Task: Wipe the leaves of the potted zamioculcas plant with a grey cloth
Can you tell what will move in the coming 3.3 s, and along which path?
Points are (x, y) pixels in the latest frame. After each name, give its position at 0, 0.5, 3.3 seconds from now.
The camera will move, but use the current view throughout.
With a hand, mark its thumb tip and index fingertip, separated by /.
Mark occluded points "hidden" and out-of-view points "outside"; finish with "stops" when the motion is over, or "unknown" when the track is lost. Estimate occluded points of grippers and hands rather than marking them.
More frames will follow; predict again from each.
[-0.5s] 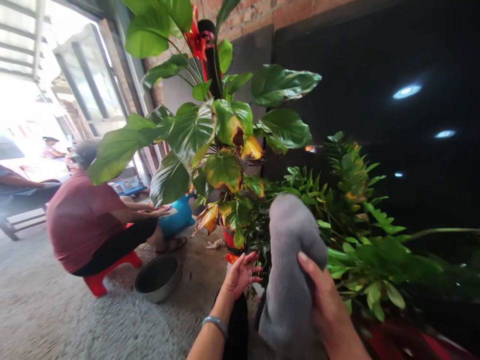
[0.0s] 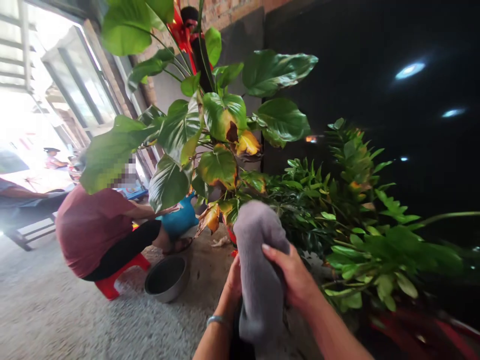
grey cloth: (261, 272) (272, 281) (283, 228)
right hand: (262, 248)/(263, 244) (273, 258)/(272, 254) (282, 228)/(282, 226)

